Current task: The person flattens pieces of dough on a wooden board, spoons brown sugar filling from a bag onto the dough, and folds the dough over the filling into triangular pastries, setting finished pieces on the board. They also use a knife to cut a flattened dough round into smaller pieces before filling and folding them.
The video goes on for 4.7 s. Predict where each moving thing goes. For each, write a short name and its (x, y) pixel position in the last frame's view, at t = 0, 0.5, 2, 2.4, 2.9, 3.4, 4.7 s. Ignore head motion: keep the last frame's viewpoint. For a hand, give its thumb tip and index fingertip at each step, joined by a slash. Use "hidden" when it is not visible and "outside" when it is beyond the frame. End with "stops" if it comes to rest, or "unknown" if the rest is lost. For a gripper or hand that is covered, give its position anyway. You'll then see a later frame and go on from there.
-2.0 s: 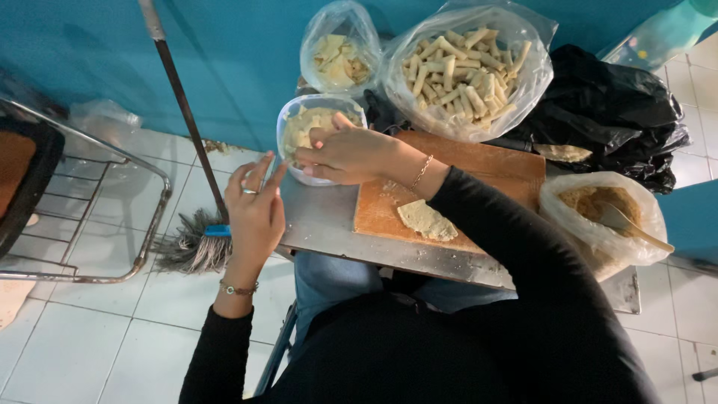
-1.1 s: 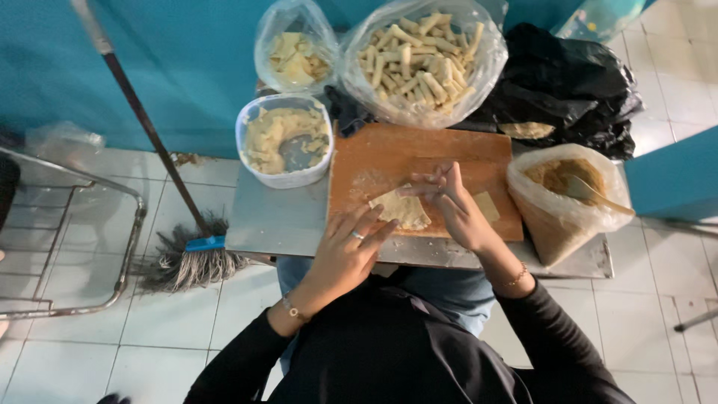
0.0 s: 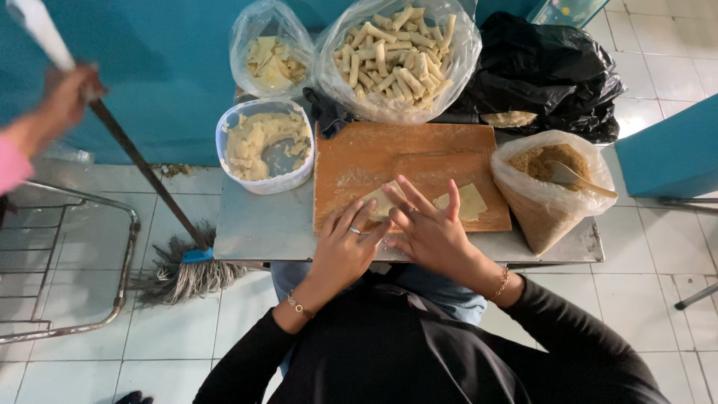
left hand: (377, 240)/(390, 218) (413, 238)/(416, 214) (447, 235)/(447, 219) (460, 230)/(449, 207) (450, 237)/(446, 209) (447, 237)/(443, 208) (439, 252)/(423, 240)
right hand: (384, 238)/(385, 204) (493, 205)/(499, 197) (481, 223)/(489, 220) (471, 220)/(477, 205) (462, 237)/(472, 204) (471, 232)/(479, 210) (624, 188)/(611, 198)

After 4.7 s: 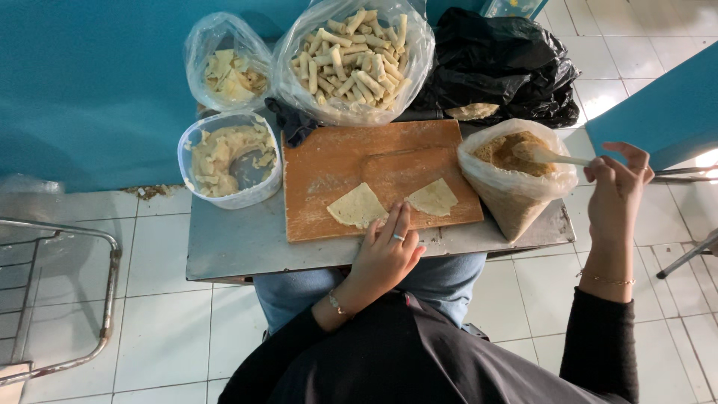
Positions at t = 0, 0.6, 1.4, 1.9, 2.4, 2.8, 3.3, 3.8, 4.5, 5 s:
pale plastic spoon: (550, 156) (430, 182) (394, 191) (458, 181) (467, 187) (469, 186) (539, 158) stops
left hand: (423, 248)/(406, 237) (339, 235)/(341, 226) (352, 225)/(364, 208) (404, 220)/(425, 201) (424, 219)/(449, 195) (422, 220)/(446, 196) (400, 202)/(403, 187) (338, 211)/(325, 206) (336, 206)/(339, 197) (357, 216)/(354, 197)
right hand: (593, 167)/(581, 178) (471, 176)/(462, 171) (422, 186)/(422, 186) (495, 175)/(493, 177) (498, 180)/(493, 177) (498, 178)/(499, 180) (579, 166)/(574, 179) (420, 215)/(431, 203) (382, 214)/(390, 195) (376, 217)/(391, 185)

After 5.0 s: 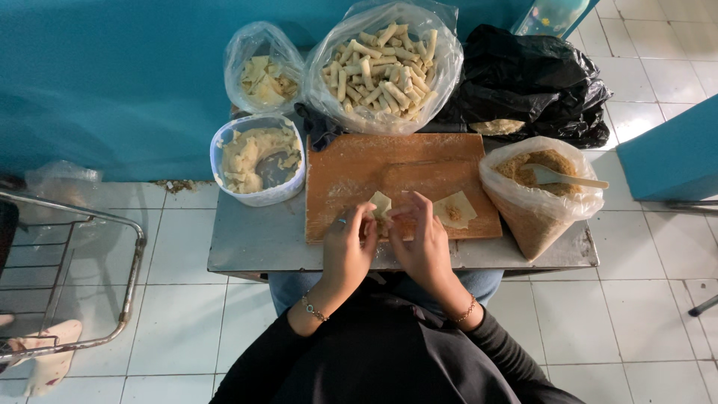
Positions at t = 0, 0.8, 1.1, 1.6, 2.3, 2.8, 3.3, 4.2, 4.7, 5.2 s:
triangular dough wrapper piece: (379, 212) (380, 211) (380, 213) (381, 207) (380, 206) (380, 203) (379, 201) (379, 198) (376, 195) (376, 194)
left hand: (373, 223)/(372, 204) (381, 235)/(384, 202) (380, 240)/(376, 225) (381, 217)/(376, 218) (375, 225)/(375, 217) (376, 218)/(374, 213) (372, 218)/(373, 208) (373, 225)/(372, 197) (368, 221)/(371, 190) (369, 218)/(369, 189)
right hand: (392, 226)/(409, 194) (400, 227)/(411, 198) (396, 232)/(399, 201) (393, 228)/(395, 213) (400, 233)/(392, 218) (391, 220)/(385, 212) (389, 219)/(383, 207) (386, 214)/(383, 203) (394, 208)/(383, 193) (388, 207)/(379, 184)

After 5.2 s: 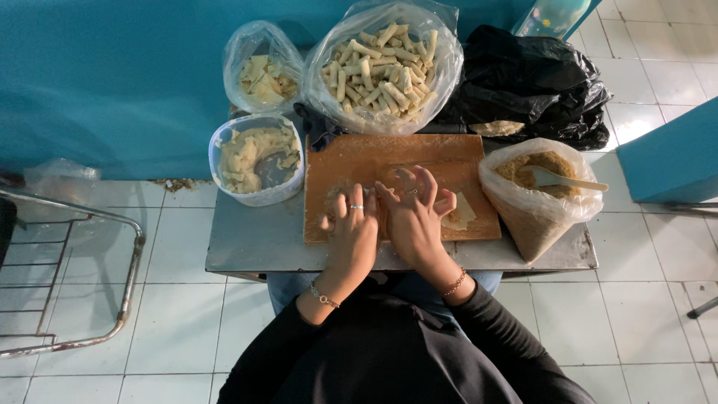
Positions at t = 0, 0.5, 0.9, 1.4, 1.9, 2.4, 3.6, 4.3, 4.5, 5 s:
triangular dough wrapper piece: (375, 194) (376, 191) (395, 100) (373, 107) stops
triangular dough wrapper piece: (460, 212) (460, 212) (460, 212) (447, 214) (452, 211) (434, 213) (426, 209) stops
left hand: (368, 219)/(369, 189) (373, 206)/(368, 185) (374, 208)/(373, 195) (427, 213)/(417, 201) (432, 216)/(437, 205) (416, 226)/(422, 205) (416, 232)/(431, 206) (419, 229)/(418, 215) (416, 230)/(418, 220) (421, 233)/(422, 222)
right hand: (387, 208)/(378, 185) (381, 201)/(378, 184) (390, 112)/(392, 104) (475, 204)/(480, 192) (468, 226)/(477, 219) (450, 220)/(459, 212) (438, 215)/(445, 207) (440, 215)/(444, 206) (437, 213)/(441, 208) (440, 221)/(443, 191)

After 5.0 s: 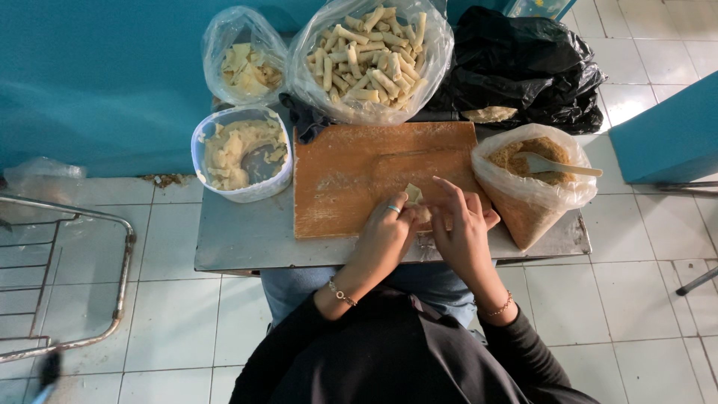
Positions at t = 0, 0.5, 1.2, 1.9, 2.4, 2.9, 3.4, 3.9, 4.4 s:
triangular dough wrapper piece: (415, 199) (413, 198) (412, 196) (412, 193) (412, 193) (412, 189) (412, 183) (413, 177) hidden
left hand: (415, 223)/(415, 212) (415, 213)/(413, 207) (406, 210)/(408, 198) (403, 209)/(404, 199) (400, 203)/(402, 195) (399, 207)/(401, 189) (400, 207)/(405, 178) (370, 195)/(376, 161) (394, 200)/(396, 184)
right hand: (434, 211)/(436, 180) (429, 220)/(428, 186) (427, 208)/(423, 199) (427, 206)/(422, 199) (421, 206)/(418, 194) (426, 202)/(416, 190) (425, 204)/(415, 183) (417, 179)/(417, 172) (476, 80)/(463, 75)

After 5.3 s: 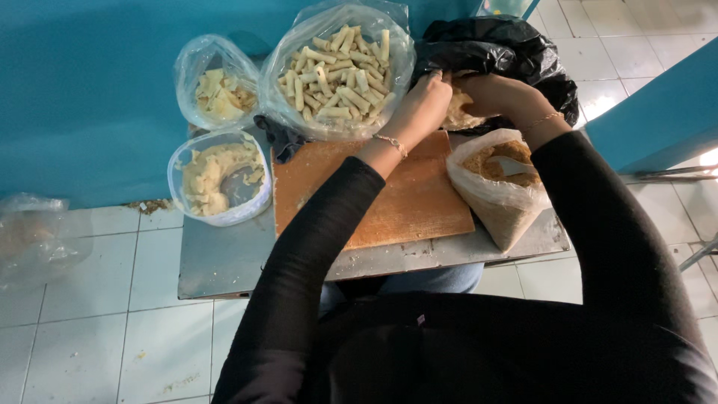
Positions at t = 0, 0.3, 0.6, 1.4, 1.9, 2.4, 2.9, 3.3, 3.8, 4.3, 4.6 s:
round thin dough sheet: hidden hidden hidden (459, 111) (460, 113) (457, 112) (463, 112) (469, 110) (482, 97) (396, 200) (397, 209)
left hand: (442, 93)/(440, 91) (439, 107)/(440, 106) (436, 110)/(438, 110) (436, 118)/(433, 110) (438, 109)/(438, 103) (437, 111)/(436, 104) (448, 117)/(454, 106) (457, 112)/(463, 99) (464, 124)/(472, 104) (356, 221)/(371, 202) (367, 228)/(374, 223)
right hand: (449, 116)/(436, 89) (441, 145)/(432, 104) (437, 137)/(433, 112) (426, 124)/(418, 110) (434, 117)/(425, 114) (432, 113)/(430, 106) (436, 88)/(445, 90) (445, 90)/(447, 91) (500, 64)/(488, 66) (387, 239)/(376, 224) (389, 265)/(392, 229)

